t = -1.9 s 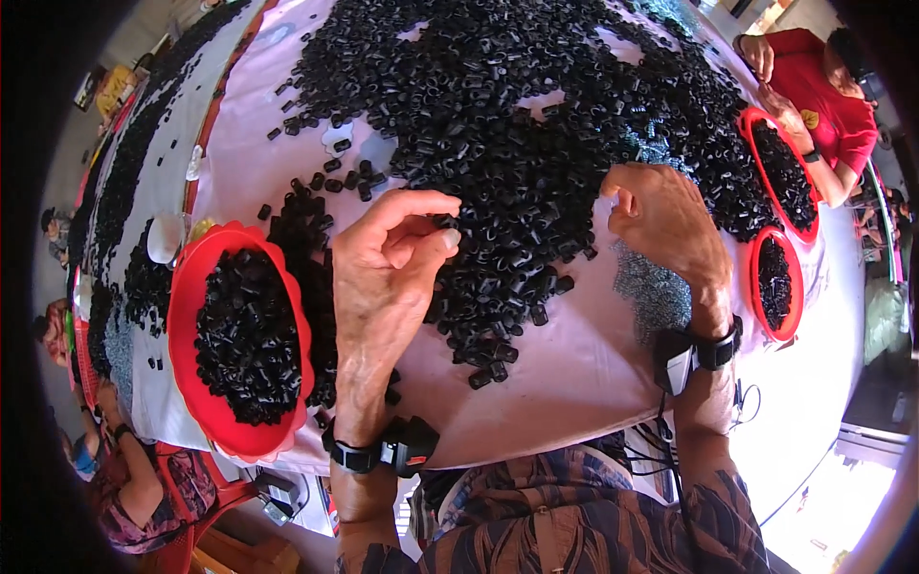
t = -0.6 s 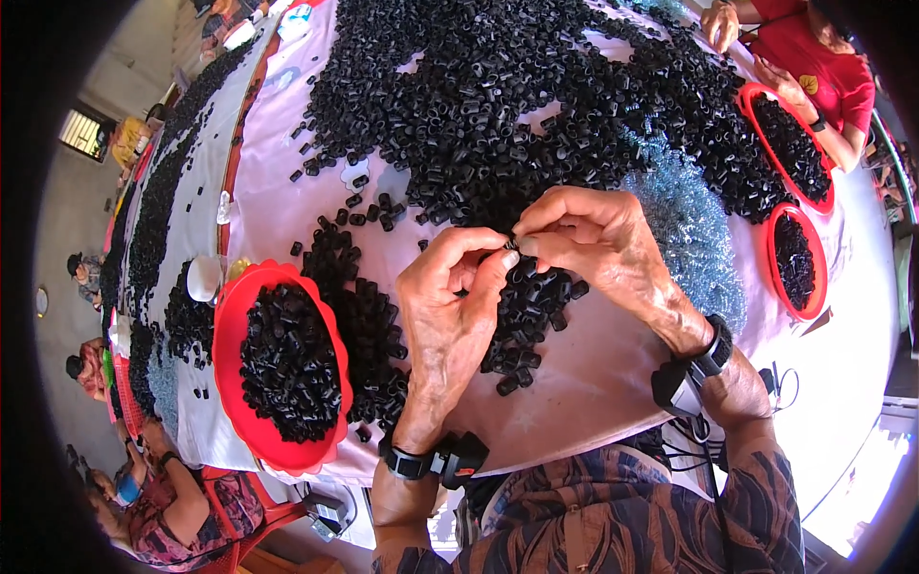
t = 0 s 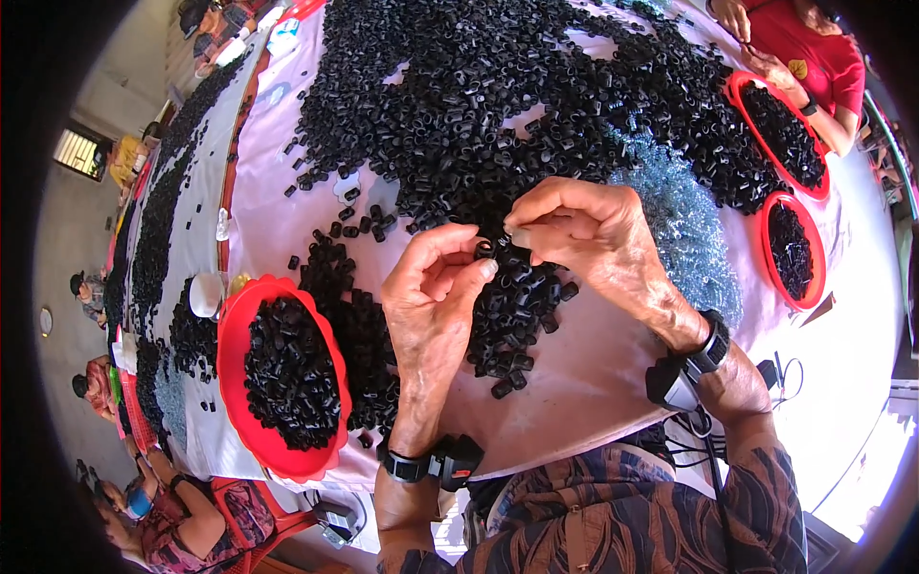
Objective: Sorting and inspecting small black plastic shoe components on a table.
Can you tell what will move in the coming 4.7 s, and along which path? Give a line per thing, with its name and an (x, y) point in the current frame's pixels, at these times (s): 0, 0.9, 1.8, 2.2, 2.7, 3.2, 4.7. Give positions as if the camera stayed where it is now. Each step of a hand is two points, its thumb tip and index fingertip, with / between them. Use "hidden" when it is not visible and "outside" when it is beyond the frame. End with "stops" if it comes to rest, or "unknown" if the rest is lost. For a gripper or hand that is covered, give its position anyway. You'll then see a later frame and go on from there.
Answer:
small black plastic shell: (484, 250) (494, 254) (495, 258) (492, 253) (388, 222) (408, 225) (501, 254)
left hand: (490, 269)/(476, 232) (496, 269)/(484, 245) (497, 270)/(488, 251) (494, 267)/(486, 243) (393, 233)/(383, 213) (413, 234)/(404, 216) (498, 269)/(493, 249)
right hand: (522, 236)/(518, 227) (517, 253)/(512, 247) (512, 252)/(506, 248) (517, 247)/(504, 237) (496, 358)/(496, 356) (503, 382)/(496, 372) (517, 244)/(515, 235)

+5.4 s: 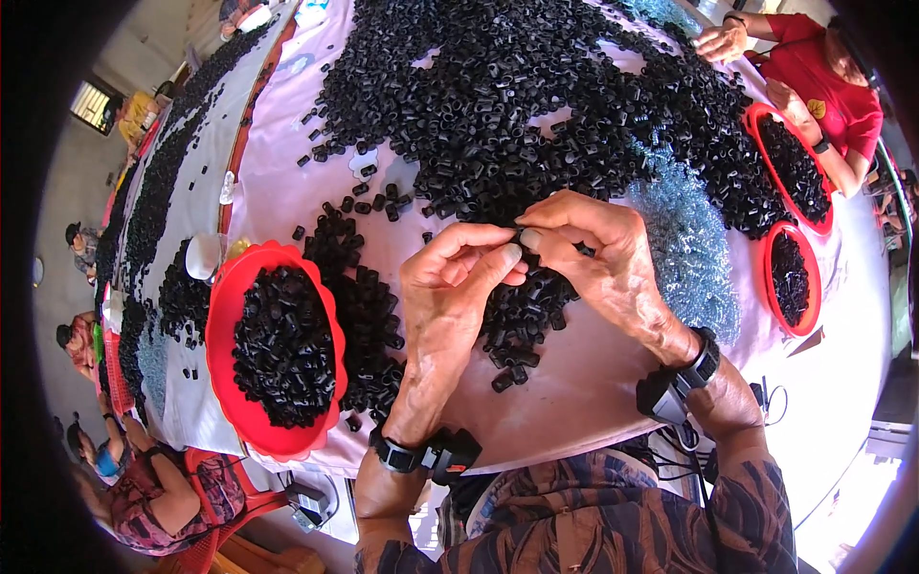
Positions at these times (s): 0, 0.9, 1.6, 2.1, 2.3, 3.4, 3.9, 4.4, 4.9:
small black plastic shell: (515, 237) hidden hidden (452, 219) (311, 258) hidden hidden hidden hidden
left hand: (510, 251)/(511, 235) (506, 252)/(507, 246) (519, 253)/(514, 236) (451, 241)/(444, 214) (315, 278)/(301, 255) (420, 234)/(426, 217) (424, 238)/(425, 229) (406, 230)/(418, 211) (423, 237)/(445, 210)
right hand: (534, 238)/(529, 225) (524, 274)/(533, 240) (528, 268)/(528, 232) (525, 269)/(537, 229) (529, 249)/(544, 222) (560, 216)/(572, 209) (643, 201)/(636, 193) (641, 223)/(637, 217) (640, 223)/(635, 213)

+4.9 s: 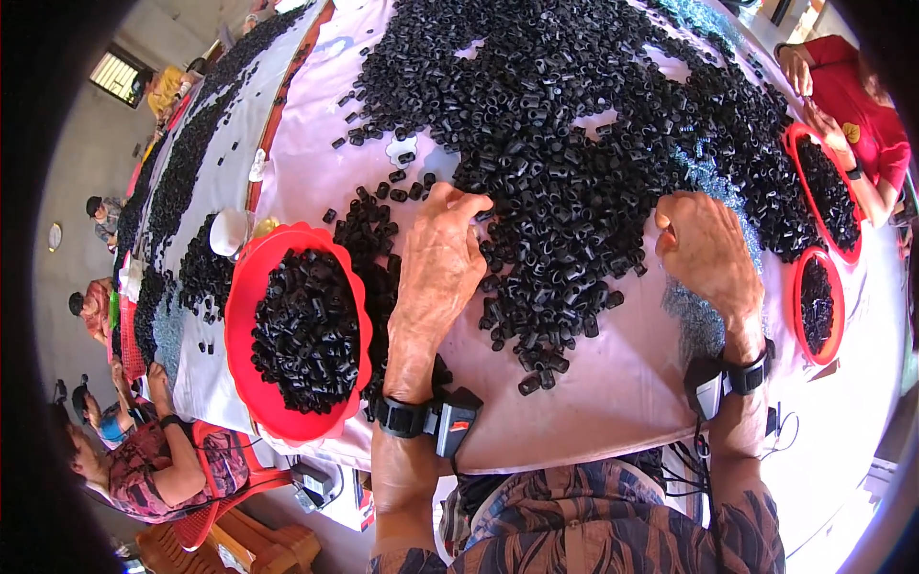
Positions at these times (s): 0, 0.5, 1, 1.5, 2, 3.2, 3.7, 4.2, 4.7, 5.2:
small black plastic shell: hidden (480, 233) (545, 226) (566, 230) (574, 232) (498, 194) (551, 223) (575, 234) stops
tiny metal spring: hidden (619, 199) (599, 213) (586, 221) hidden hidden hidden hidden hidden hidden
small black plastic insert: hidden hidden hidden hidden hidden (635, 267) (620, 220) (600, 226) (593, 226) (587, 230)
left hand: (460, 230)/(484, 204) (474, 237)/(479, 219) (532, 233)/(541, 203) (552, 235)/(551, 221) (565, 244)/(559, 227) (488, 204)/(490, 180) (545, 235)/(546, 210) (574, 244)/(574, 223) (577, 249)/(575, 224) (579, 250)/(581, 228)
right hand: (679, 235)/(674, 225) (636, 210)/(634, 195) (612, 212)/(602, 203) (603, 224)/(602, 210) (594, 230)/(594, 225) (651, 274)/(652, 265) (622, 235)/(622, 215) (615, 246)/(604, 212) (605, 235)/(602, 219) (599, 233)/(593, 221)

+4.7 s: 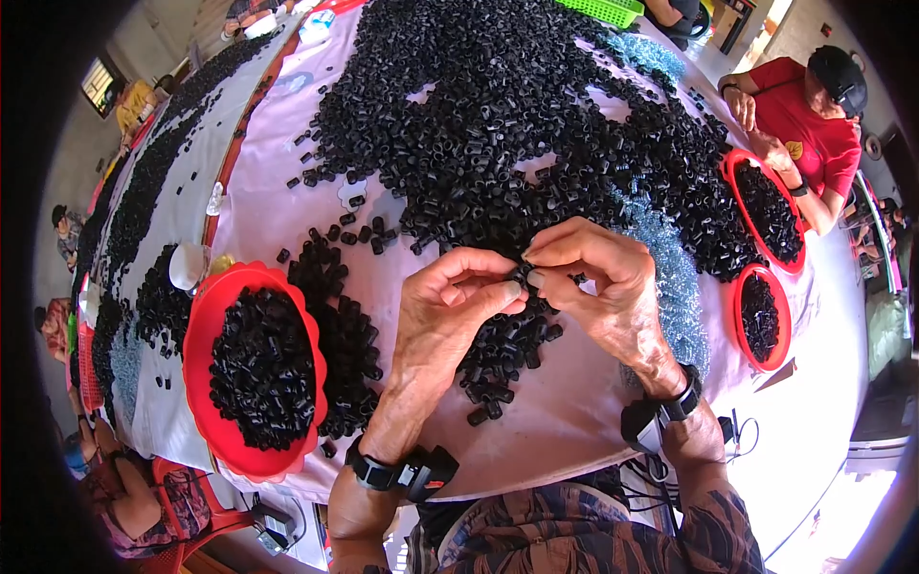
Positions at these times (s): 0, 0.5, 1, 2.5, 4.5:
left hand: (514, 286)/(513, 264) (516, 287)/(518, 267) (514, 282)/(513, 264) (511, 283)/(511, 277) (441, 365)/(427, 322)
right hand: (541, 272)/(537, 259) (535, 271)/(529, 260) (532, 274)/(527, 259) (522, 295)/(535, 281) (552, 264)/(559, 260)

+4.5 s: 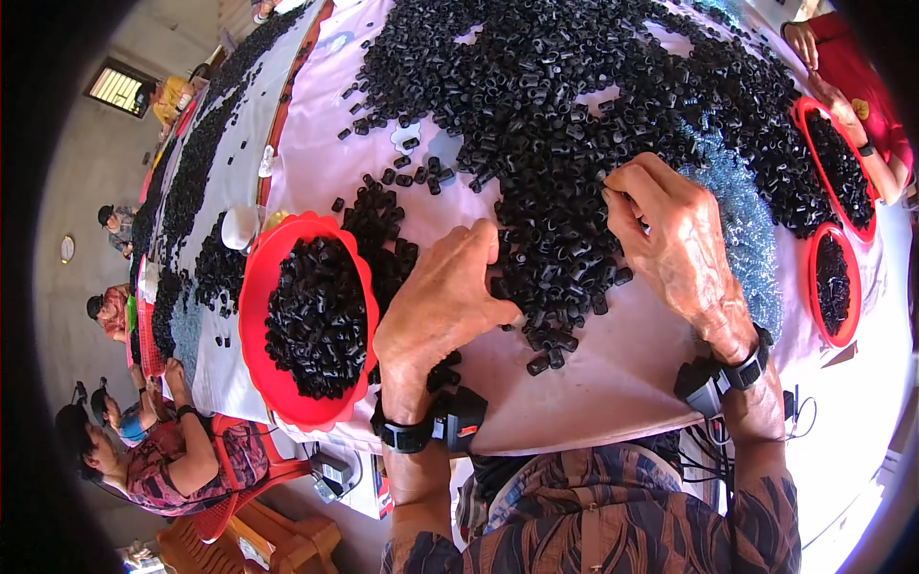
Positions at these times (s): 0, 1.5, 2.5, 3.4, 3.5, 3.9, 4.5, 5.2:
small black plastic piece: hidden (500, 253) (550, 245) hidden hidden hidden hidden hidden
left hand: (502, 309)/(486, 263) (493, 257)/(498, 240) (522, 236)/(530, 227) (525, 211)/(531, 203) (523, 212)/(528, 204) (510, 198)/(510, 189) (451, 207)/(462, 192) (480, 219)/(485, 197)
right hand: (620, 199)/(627, 195) (620, 200)/(626, 199) (566, 258)/(578, 243) (811, 196)/(806, 170) (853, 216)/(851, 201) (851, 250)/(854, 242) (668, 177)/(667, 169) (699, 184)/(687, 176)

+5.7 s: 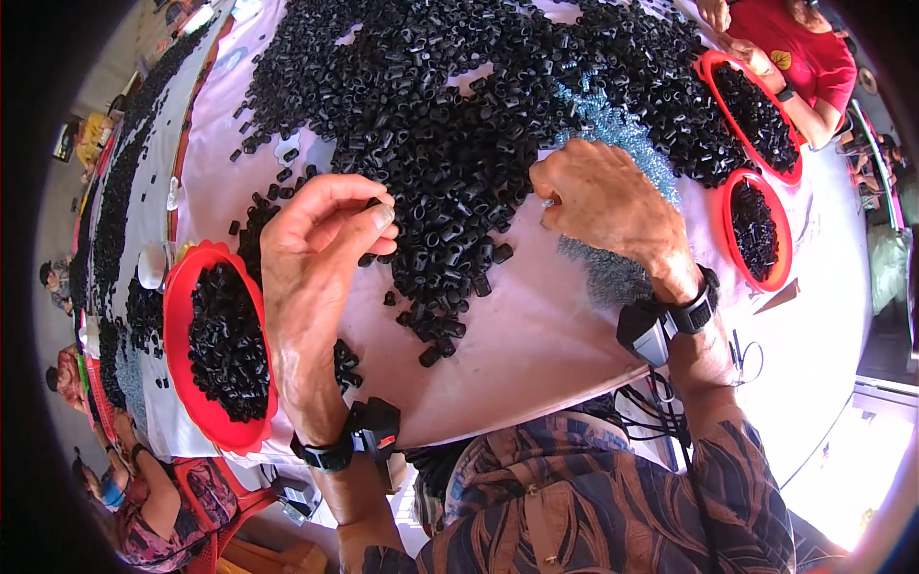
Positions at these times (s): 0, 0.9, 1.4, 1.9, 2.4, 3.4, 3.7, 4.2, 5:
small black plastic shell: hidden hidden (457, 211) (432, 211) (431, 215) (441, 216) (435, 212) (442, 212) (419, 202)
tiny metal spring: (547, 202) (466, 233) (470, 214) (468, 203) (465, 192) hidden hidden hidden hidden
left hand: (380, 210)/(381, 190) (457, 241)/(463, 192) (452, 234)/(458, 202) (415, 222)/(418, 196) (422, 221)/(428, 194) (435, 222)/(433, 211) (429, 222)/(428, 212) (442, 227)/(433, 215) (413, 212)/(416, 191)
right hand: (560, 200)/(554, 188) (471, 217)/(474, 217) (479, 205)/(481, 209) (521, 175)/(529, 164) (481, 184)/(472, 171) (456, 205)/(462, 198) (455, 209)/(453, 199) (463, 207)/(464, 203) (522, 142)/(518, 132)

